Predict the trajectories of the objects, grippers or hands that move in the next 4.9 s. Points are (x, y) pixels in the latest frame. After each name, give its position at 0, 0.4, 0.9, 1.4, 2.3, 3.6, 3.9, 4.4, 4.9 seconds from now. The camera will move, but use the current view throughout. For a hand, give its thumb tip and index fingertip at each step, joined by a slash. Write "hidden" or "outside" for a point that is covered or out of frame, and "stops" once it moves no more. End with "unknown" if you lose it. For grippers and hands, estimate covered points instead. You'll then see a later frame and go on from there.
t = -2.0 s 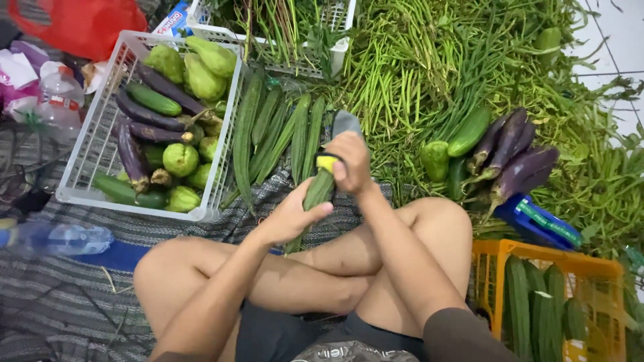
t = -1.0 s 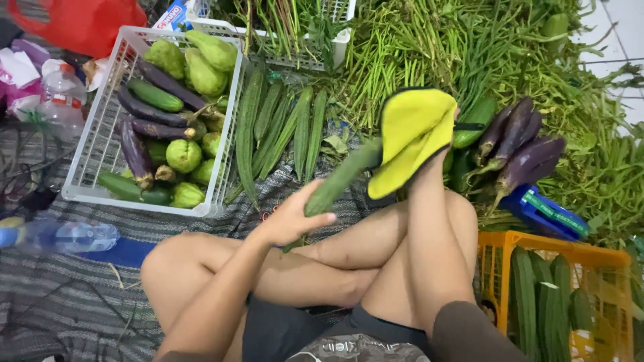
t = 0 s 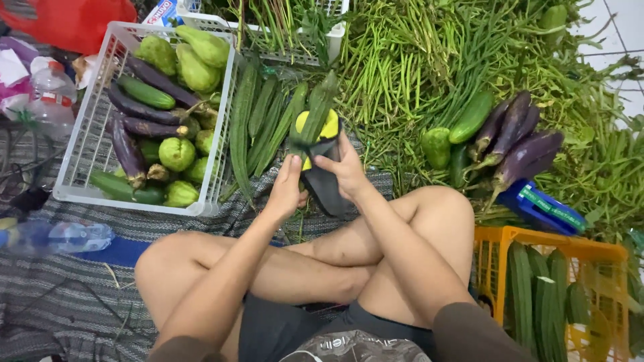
green ridged gourd: (315, 121) (336, 170) (346, 168) (343, 172) (339, 162) (318, 165) (325, 163) (338, 160) (342, 173)
yellow and grey cloth: (322, 156) (336, 152) (349, 145) (360, 153) (352, 151) (335, 141) (330, 141) (352, 140) (360, 154)
left hand: (297, 158)/(294, 156) (332, 171)/(328, 173) (328, 171)/(333, 191) (321, 171)/(334, 199) (331, 173)/(319, 185) (313, 164)/(320, 177) (307, 160)/(316, 171) (337, 177)/(324, 172) (329, 162)/(323, 200)
right hand: (313, 160)/(327, 120) (354, 111)/(351, 128) (365, 111)/(357, 120) (384, 127)/(365, 132) (364, 118)/(370, 127) (317, 136)/(332, 101) (330, 130)/(355, 99) (377, 109)/(368, 119) (389, 115)/(379, 116)

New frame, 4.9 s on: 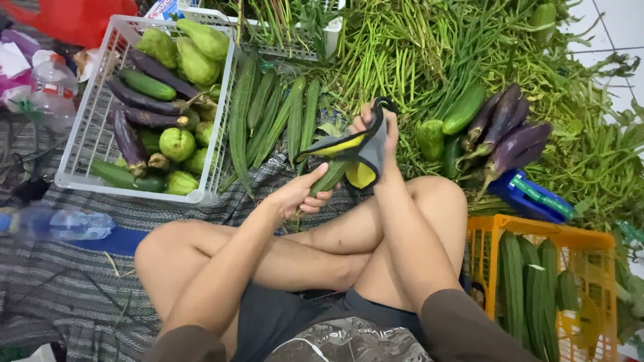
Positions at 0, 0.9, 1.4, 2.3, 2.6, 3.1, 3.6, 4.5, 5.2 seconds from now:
green ridged gourd: (339, 164) (337, 153) (335, 157) (326, 165) (334, 157) (328, 167) (314, 162) (334, 175) (304, 151)
yellow and grey cloth: (357, 146) (347, 133) (347, 133) (340, 136) (344, 135) (342, 143) (335, 140) (350, 149) (315, 119)
left hand: (327, 152)/(320, 190) (315, 163)/(321, 174) (316, 161)/(329, 176) (314, 161)/(325, 180) (318, 160)/(324, 176) (324, 163)/(329, 175) (320, 163)/(314, 175) (320, 167)/(328, 198) (313, 165)/(303, 150)
right hand: (386, 108)/(377, 109) (381, 113)/(377, 117) (380, 109)/(370, 116) (358, 104)/(358, 107) (372, 98)/(366, 114) (358, 102)/(354, 117) (350, 104)/(358, 113) (360, 118)/(360, 135) (303, 131)/(329, 107)

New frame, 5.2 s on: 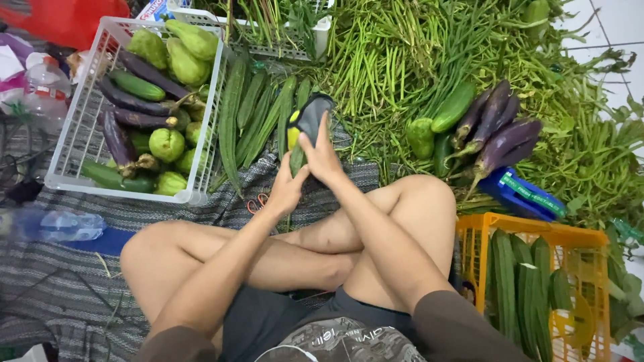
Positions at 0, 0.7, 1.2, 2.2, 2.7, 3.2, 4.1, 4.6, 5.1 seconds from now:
green ridged gourd: (299, 153) (332, 140) (292, 128) (289, 150) (287, 161) (297, 150) (316, 155) (327, 159) (339, 161)
yellow and grey cloth: (310, 121) (309, 127) (315, 133) (305, 132) (308, 125) (322, 130) (307, 122) (357, 118) (363, 144)
left hand: (308, 167)/(298, 152) (315, 168)/(314, 152) (260, 137)/(293, 125) (247, 139)/(280, 146) (270, 140)/(296, 154) (281, 146)/(302, 163) (274, 144)/(301, 157) (332, 186)/(330, 171) (334, 195)/(336, 175)
right hand: (298, 133)/(324, 109) (359, 113)/(337, 113) (284, 172)/(299, 191) (276, 189)/(270, 146) (291, 176)/(284, 157) (311, 147)/(307, 117) (286, 158)/(277, 131) (346, 127)/(343, 138) (392, 104)/(374, 131)

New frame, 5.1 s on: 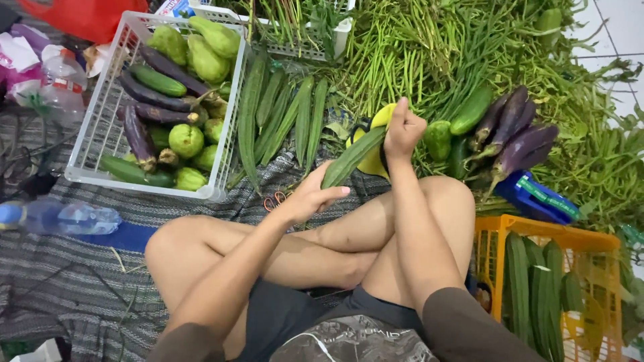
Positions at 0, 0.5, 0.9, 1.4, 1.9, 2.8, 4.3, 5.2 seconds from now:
green ridged gourd: (352, 157) (359, 149) (310, 120) (325, 156) (331, 129) (320, 121) (334, 144) (348, 150)
yellow and grey cloth: (375, 141) (387, 130) (320, 140) (353, 134) (365, 126) (345, 131) (335, 141) (357, 129)
left hand: (347, 191)/(348, 171) (346, 178)/(347, 168) (270, 127)/(317, 131) (305, 145)/(321, 174) (304, 141)/(326, 159) (298, 142)/(316, 157) (318, 153)/(330, 168) (335, 159)/(347, 168)
right hand: (406, 102)/(386, 128) (422, 108)/(407, 111) (318, 170)/(302, 133) (349, 117)/(346, 120) (401, 97)/(379, 96) (373, 126)/(344, 113) (339, 131)/(335, 135) (381, 107)/(365, 116)

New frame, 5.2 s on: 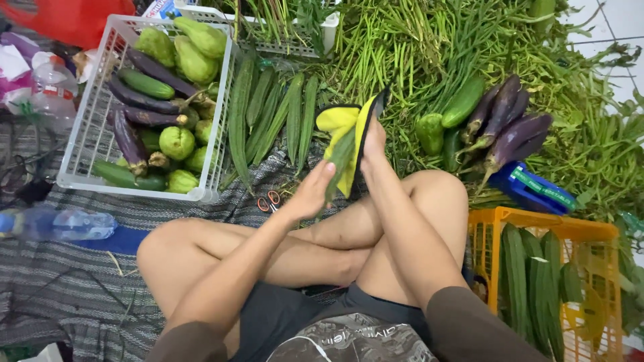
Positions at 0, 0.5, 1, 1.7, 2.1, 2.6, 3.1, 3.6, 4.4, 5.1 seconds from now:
green ridged gourd: (342, 153) (345, 152) (339, 158) (321, 142) (300, 165) (300, 169) (300, 173) (333, 161) (337, 157) (352, 155)
yellow and grey cloth: (352, 131) (355, 142) (352, 136) (355, 130) (324, 125) (317, 139) (328, 126) (353, 143) (328, 159) (355, 157)
left hand: (329, 162)/(342, 170) (331, 167)/(339, 175) (325, 168)/(337, 179) (302, 152)/(316, 168) (302, 146)/(317, 165) (282, 145)/(293, 156) (292, 149)/(307, 159) (320, 172)/(327, 175) (337, 172)/(332, 169) (323, 163)/(331, 184)
right hand: (375, 108)/(360, 118) (372, 113)/(367, 120) (378, 106)/(355, 116) (353, 114)/(357, 87) (298, 159)/(289, 127) (291, 173)/(283, 140) (302, 165)/(297, 131) (361, 97)/(360, 115) (336, 128)/(333, 135) (370, 131)/(360, 131)

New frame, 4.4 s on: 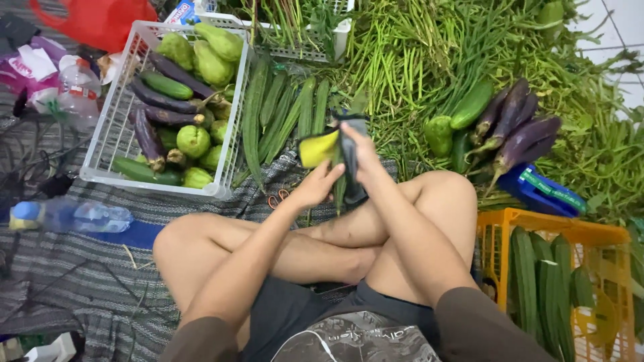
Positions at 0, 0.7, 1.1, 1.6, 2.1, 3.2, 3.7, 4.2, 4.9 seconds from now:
green ridged gourd: (345, 151) (362, 148) (352, 153) (359, 145) (339, 146) (328, 153) (348, 163) (343, 170) (351, 133)
yellow and grey cloth: (337, 153) (364, 151) (347, 156) (347, 152) (330, 148) (336, 149) (351, 139) (349, 153) (351, 125)
left hand: (345, 165)/(340, 163) (333, 155)/(340, 175) (342, 169)/(332, 160) (334, 156)/(340, 180) (337, 161)/(340, 169) (324, 148)/(330, 168) (340, 162)/(343, 182) (336, 161)/(323, 191) (338, 152)/(334, 158)
right hand: (346, 122)/(342, 129) (379, 125)/(370, 125) (362, 125)/(365, 134) (356, 121)/(356, 133) (322, 133)/(334, 134) (336, 116)/(341, 128) (375, 100)/(371, 119) (376, 114)/(372, 131) (377, 100)/(368, 104)

